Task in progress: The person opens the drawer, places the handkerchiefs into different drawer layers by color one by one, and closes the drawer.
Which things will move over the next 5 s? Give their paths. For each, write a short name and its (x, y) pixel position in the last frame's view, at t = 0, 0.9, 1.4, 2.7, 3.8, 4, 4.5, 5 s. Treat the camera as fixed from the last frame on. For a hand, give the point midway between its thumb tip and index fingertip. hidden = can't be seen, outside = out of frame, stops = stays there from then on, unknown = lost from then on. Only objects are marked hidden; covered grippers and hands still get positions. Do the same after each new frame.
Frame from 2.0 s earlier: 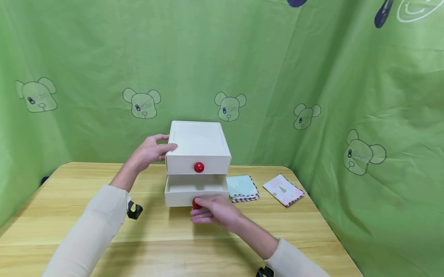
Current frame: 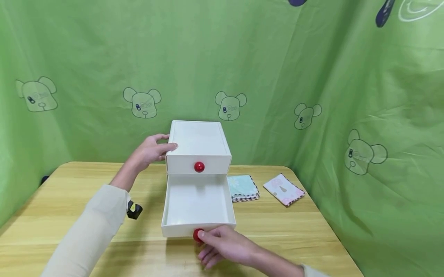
right hand: (209, 239) (274, 159) (307, 164) (309, 190) (308, 193) (309, 192) stops

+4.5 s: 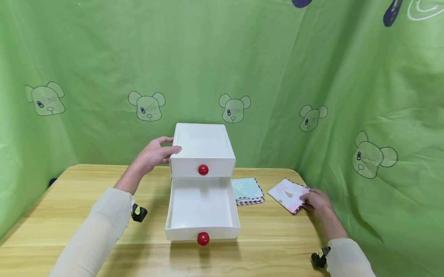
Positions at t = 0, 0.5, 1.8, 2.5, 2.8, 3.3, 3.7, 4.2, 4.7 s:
pink folded handkerchief: (289, 195) (288, 195) (277, 179) (264, 178) (256, 179) (241, 187) (222, 196) (204, 200) (201, 202)
right hand: (315, 193) (314, 192) (303, 169) (290, 162) (281, 162) (260, 169) (242, 176) (225, 181) (223, 184)

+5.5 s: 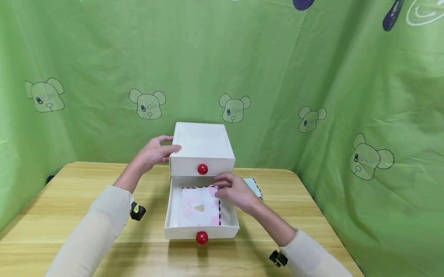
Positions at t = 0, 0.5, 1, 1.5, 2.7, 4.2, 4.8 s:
white drawer with red knob: (194, 229) (194, 229) (194, 229) (194, 229) (196, 229) (199, 203) (198, 189)
right hand: (225, 185) (227, 181) (221, 192) (215, 219) (210, 234) (210, 208) (210, 195)

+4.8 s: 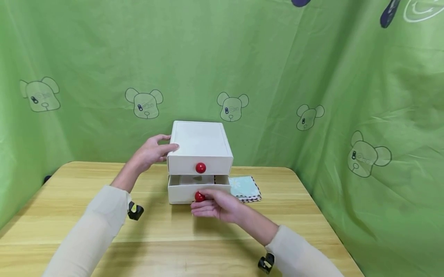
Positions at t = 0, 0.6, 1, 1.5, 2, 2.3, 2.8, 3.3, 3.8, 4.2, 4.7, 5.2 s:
white drawer with red knob: hidden (190, 198) (190, 198) (190, 198) (190, 198) (197, 197) (196, 198) (196, 198) (196, 199) (198, 203) (198, 210) (197, 217)
right hand: (208, 194) (208, 184) (209, 182) (209, 188) (211, 201) (208, 198) (206, 199) (206, 199) (207, 201) (206, 208) (206, 221) (206, 237)

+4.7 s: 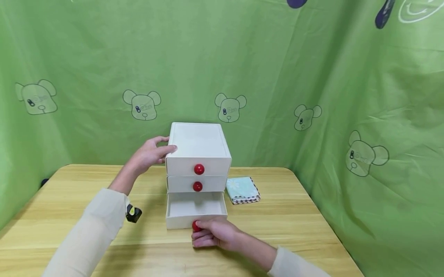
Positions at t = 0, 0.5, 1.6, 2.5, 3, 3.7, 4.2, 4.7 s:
white drawer with red knob: (196, 212) (196, 218) (196, 223) stops
right hand: (206, 223) (205, 238) (205, 250) (231, 204) (253, 166) (270, 171) (267, 181) (263, 187)

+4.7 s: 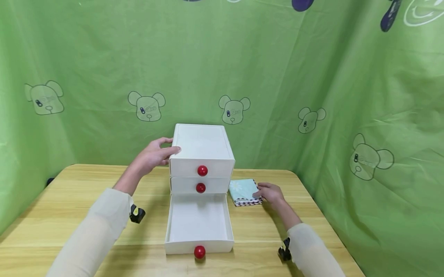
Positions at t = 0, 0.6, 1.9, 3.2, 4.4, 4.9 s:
light blue folded handkerchief: (245, 192) (245, 193) (244, 192) (244, 189) (213, 208) (202, 213)
right hand: (266, 189) (267, 191) (265, 193) (265, 182) (235, 198) (223, 203)

